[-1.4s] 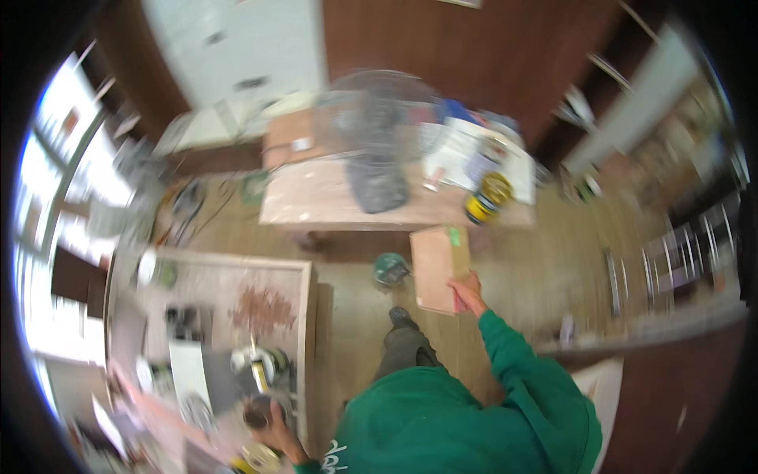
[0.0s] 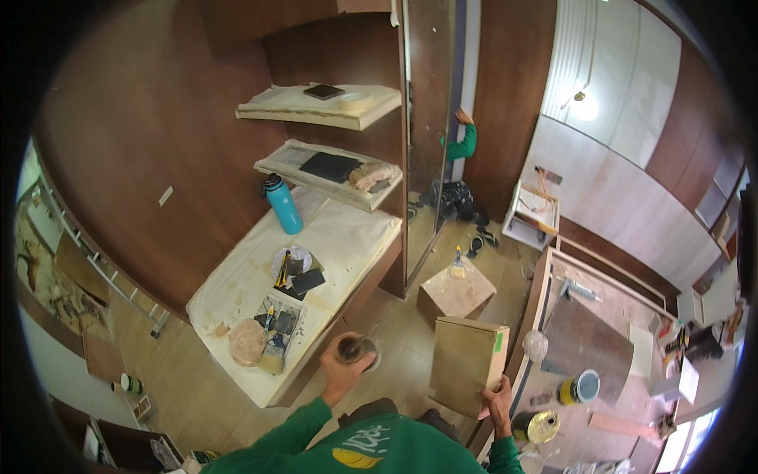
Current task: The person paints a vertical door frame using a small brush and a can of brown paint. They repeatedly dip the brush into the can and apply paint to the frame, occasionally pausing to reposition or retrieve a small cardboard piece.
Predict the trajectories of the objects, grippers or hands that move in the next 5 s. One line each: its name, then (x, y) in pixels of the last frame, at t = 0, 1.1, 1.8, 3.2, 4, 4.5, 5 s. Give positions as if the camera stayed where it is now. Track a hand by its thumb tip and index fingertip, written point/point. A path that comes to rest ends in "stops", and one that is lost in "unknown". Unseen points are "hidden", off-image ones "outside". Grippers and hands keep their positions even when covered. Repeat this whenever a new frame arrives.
small cardboard box: (468, 365) (304, 172) (309, 160) (341, 151) hidden hidden hidden
cup of brown paint with small tin: (355, 351) (260, 356) (253, 366) (405, 258) (453, 167) (453, 137) (453, 103)
thin paintbrush: (359, 339) (258, 350) (244, 359) (404, 256) (480, 122) (483, 90) (484, 57)
left hand: (371, 356)/(355, 338) (274, 348)/(257, 343) (265, 358)/(258, 358) (416, 261)/(403, 247) (463, 166)/(453, 159) (454, 119)/(441, 113) (463, 107)/(448, 98)
right hand: (480, 390)/(494, 375) (297, 182)/(303, 184) (285, 157)/(287, 163) (487, 291)/(488, 293) (478, 130)/(472, 117) (483, 80)/(477, 80) (482, 55)/(477, 59)

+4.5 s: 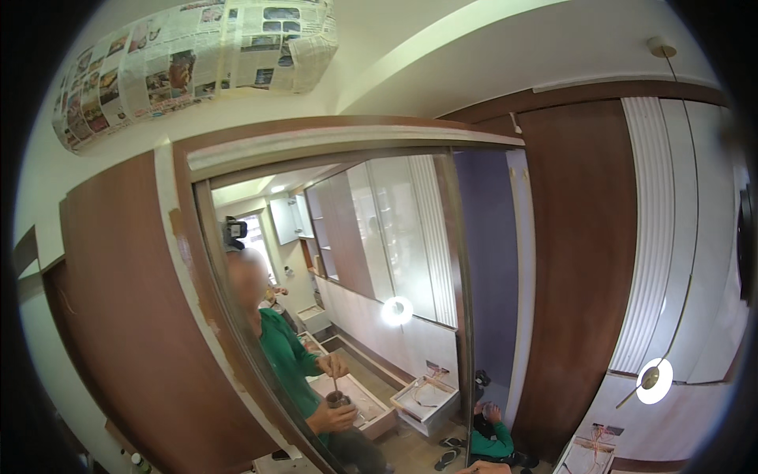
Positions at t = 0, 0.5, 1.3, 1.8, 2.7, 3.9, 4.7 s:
cup of brown paint with small tin: outside outside outside (382, 468) outside outside outside
thin paintbrush: outside (462, 461) (455, 442) (447, 442) (418, 464) (177, 233) (177, 226)
left hand: outside/(422, 471) outside/(426, 469) outside/(386, 459) (400, 469)/(373, 451) outside/(339, 466) outside outside
right hand: outside/(454, 473) (452, 467)/(450, 462) (451, 445)/(444, 444) (465, 438)/(456, 434) (440, 464)/(428, 461) (177, 266)/(174, 224) (173, 254)/(172, 210)

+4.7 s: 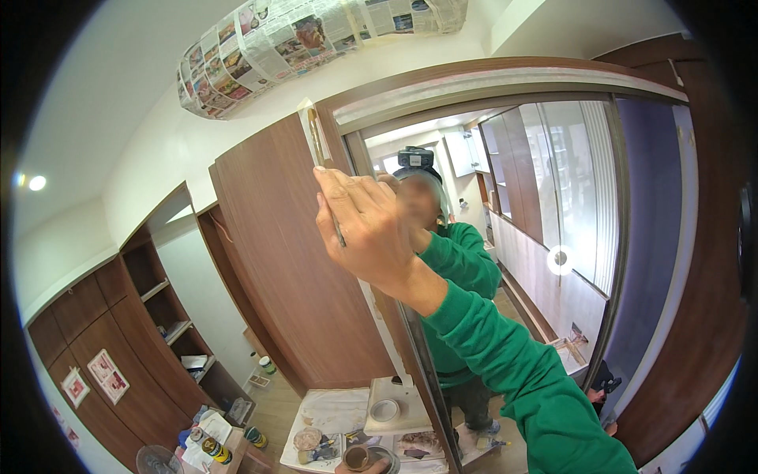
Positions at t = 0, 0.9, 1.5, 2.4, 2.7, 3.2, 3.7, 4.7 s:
thin paintbrush: (327, 178) (321, 170) (325, 174) (318, 171) (317, 167) (320, 172) (323, 182) (335, 204)
left hand: (387, 458)/(369, 445) (388, 461)/(371, 449) (388, 464)/(374, 455) (389, 466)/(377, 458) stops
right hand: (324, 201)/(320, 166) (315, 193)/(319, 160) (321, 204)/(324, 171) (315, 191)/(315, 158) (314, 186)/(315, 155) (315, 195)/(318, 164) (318, 206)/(322, 174) (333, 229)/(335, 195)

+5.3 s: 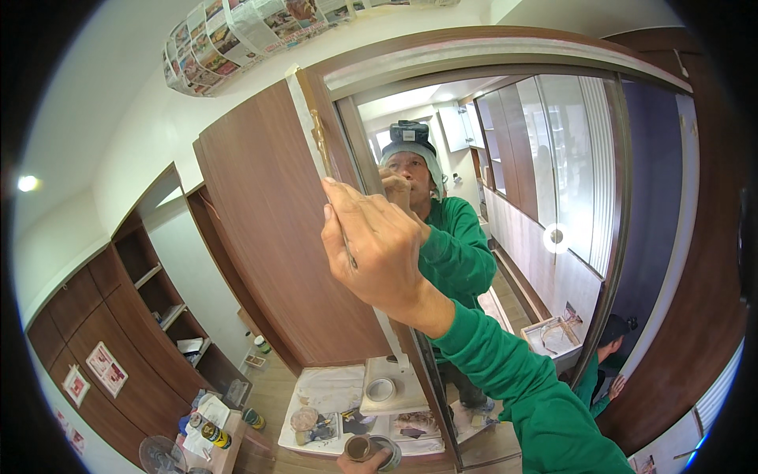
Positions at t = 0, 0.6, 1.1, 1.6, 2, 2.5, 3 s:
cup of brown paint with small tin: (366, 449) (368, 448) (369, 449) (370, 451) (431, 439) (491, 432) (502, 438)
thin paintbrush: (332, 187) (338, 199) (340, 216) (376, 287) (526, 391) (556, 417) (533, 435)
left hand: (388, 449)/(376, 441) (389, 447)/(376, 437) (391, 447)/(378, 438) (393, 447)/(377, 436) (450, 443)/(430, 418) (504, 437)/(495, 410) (513, 442)/(502, 415)
right hand: (331, 213)/(331, 177) (340, 226)/(339, 190) (338, 243)/(338, 205) (403, 320)/(394, 289) (559, 386)/(545, 383) (566, 414)/(559, 412) (531, 440)/(529, 433)

